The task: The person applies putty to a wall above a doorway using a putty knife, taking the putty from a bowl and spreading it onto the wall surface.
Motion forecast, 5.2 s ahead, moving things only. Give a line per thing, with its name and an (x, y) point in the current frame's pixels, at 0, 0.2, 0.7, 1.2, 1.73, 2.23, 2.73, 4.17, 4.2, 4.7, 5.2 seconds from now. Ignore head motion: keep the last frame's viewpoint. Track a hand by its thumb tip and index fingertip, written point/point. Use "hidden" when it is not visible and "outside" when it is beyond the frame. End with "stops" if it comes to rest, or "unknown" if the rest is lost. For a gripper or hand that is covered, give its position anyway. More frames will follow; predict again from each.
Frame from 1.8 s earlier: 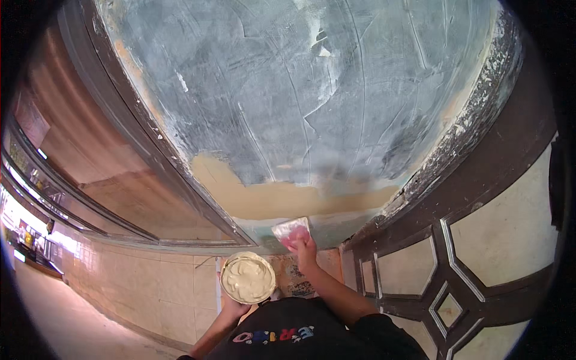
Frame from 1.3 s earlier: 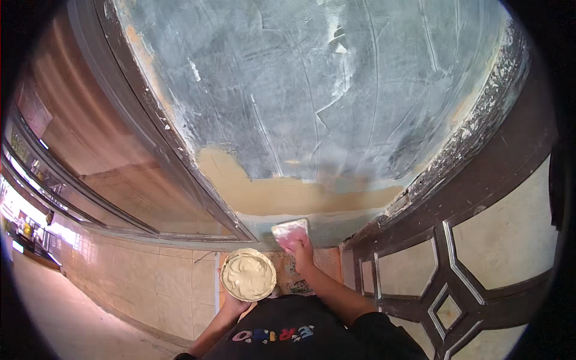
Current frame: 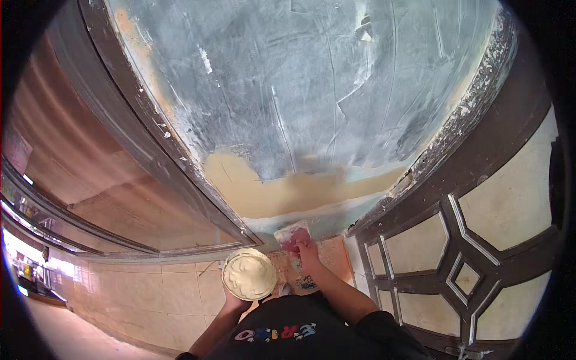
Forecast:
round bowl of cream putty: (249, 274) (248, 273) (245, 271) (250, 268) (251, 268) (251, 267) (253, 267) (316, 254) (319, 253) stops
red plastic putty knife: (293, 236) (274, 230) (285, 221) (291, 206) (291, 214) (287, 206) (382, 159) (365, 207) (366, 208) (376, 213) (365, 210)
left hand: (226, 275)/(246, 260) (226, 271)/(245, 258) (241, 271)/(241, 257) (258, 277)/(244, 256) (244, 273)/(248, 255) (260, 280)/(247, 256) (266, 282)/(248, 256) (280, 248)/(317, 230) (280, 248)/(318, 228) (290, 250)/(320, 226) (278, 250)/(317, 226)
right hand: (297, 237)/(298, 233) (283, 233)/(284, 229) (294, 226)/(287, 218) (310, 216)/(299, 208) (305, 220)/(292, 215) (307, 209)/(298, 203) (371, 177)/(375, 172) (382, 210)/(379, 205) (382, 212)/(380, 208) (388, 225)/(387, 214) (376, 221)/(383, 207)

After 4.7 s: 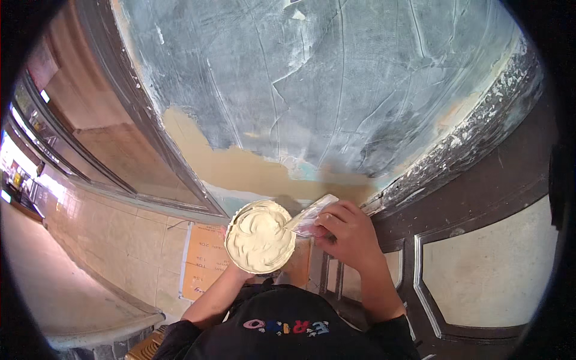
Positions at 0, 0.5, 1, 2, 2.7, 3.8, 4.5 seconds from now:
round bowl of cream putty: (260, 237) (255, 235) (243, 233) (213, 234) (210, 237) (204, 237) (206, 239)
red plastic putty knife: (311, 217) (292, 206) (283, 213) (275, 225) (290, 211) (266, 194) (280, 188)
left hand: (224, 222)/(264, 212) (215, 217)/(259, 210) (211, 214)/(253, 213) (186, 218)/(219, 216) (198, 230)/(217, 219) (184, 225)/(207, 220) (185, 226)/(209, 223)
right hand: (322, 236)/(322, 223) (303, 223)/(309, 210) (293, 224)/(299, 213) (285, 224)/(284, 223) (301, 214)/(304, 213) (273, 197)/(270, 199) (290, 188)/(286, 189)

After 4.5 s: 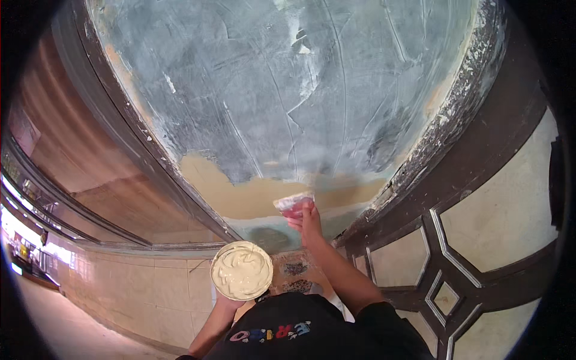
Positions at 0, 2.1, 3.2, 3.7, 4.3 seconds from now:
round bowl of cream putty: (241, 271) (247, 273) (228, 273) (254, 265) (261, 258)
red plastic putty knife: (295, 205) (283, 213) (278, 238) (293, 247) (311, 218)
left hand: (217, 265)/(240, 256) (255, 285)/(252, 265) (217, 273)/(227, 260) (236, 253)/(257, 245) (231, 248)/(264, 236)
right hand: (305, 202)/(301, 204) (288, 215)/(286, 216) (283, 243)/(285, 238) (299, 236)/(288, 234) (325, 225)/(326, 215)

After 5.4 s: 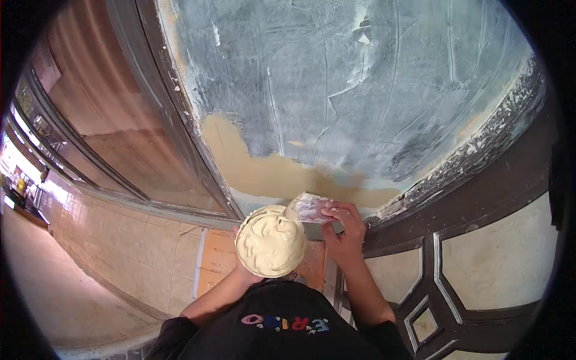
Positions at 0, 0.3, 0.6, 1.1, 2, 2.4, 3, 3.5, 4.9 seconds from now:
round bowl of cream putty: (271, 241) (270, 245) (267, 247) (269, 244) (266, 245) (269, 247) (253, 253) (272, 251) (301, 234)
red plastic putty knife: (311, 209) (315, 218) (321, 221) (348, 205) (352, 202) (324, 218) (320, 223) (347, 205) (373, 215)
left hand: (235, 224)/(278, 220) (244, 229)/(276, 226) (255, 235)/(277, 230) (280, 263)/(277, 230) (274, 265)/(274, 234) (279, 268)/(277, 237) (253, 266)/(255, 245) (260, 248)/(279, 240) (267, 224)/(304, 211)
right hand: (328, 222)/(328, 211) (327, 224)/(330, 216) (329, 222)/(333, 222) (353, 206)/(358, 208) (359, 203)/(366, 208) (333, 218)/(336, 217) (322, 224)/(320, 225) (359, 203)/(353, 204) (375, 211)/(385, 194)

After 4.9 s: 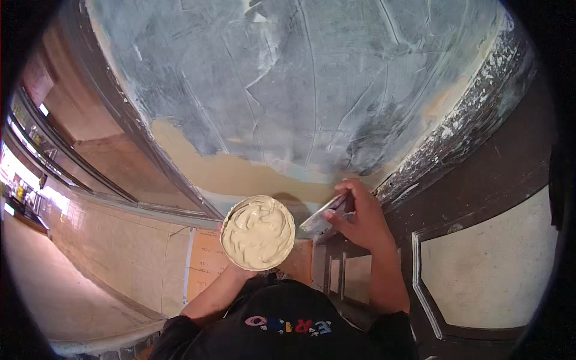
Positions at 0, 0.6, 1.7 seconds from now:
round bowl of cream putty: (257, 233) (236, 243) (216, 234)
red plastic putty knife: (326, 214) (232, 231) (295, 199)
left hand: (222, 222)/(261, 210) (201, 228)/(241, 218) (202, 239)/(223, 220)
right hand: (329, 209)/(342, 190) (239, 229)/(242, 208) (304, 201)/(309, 203)

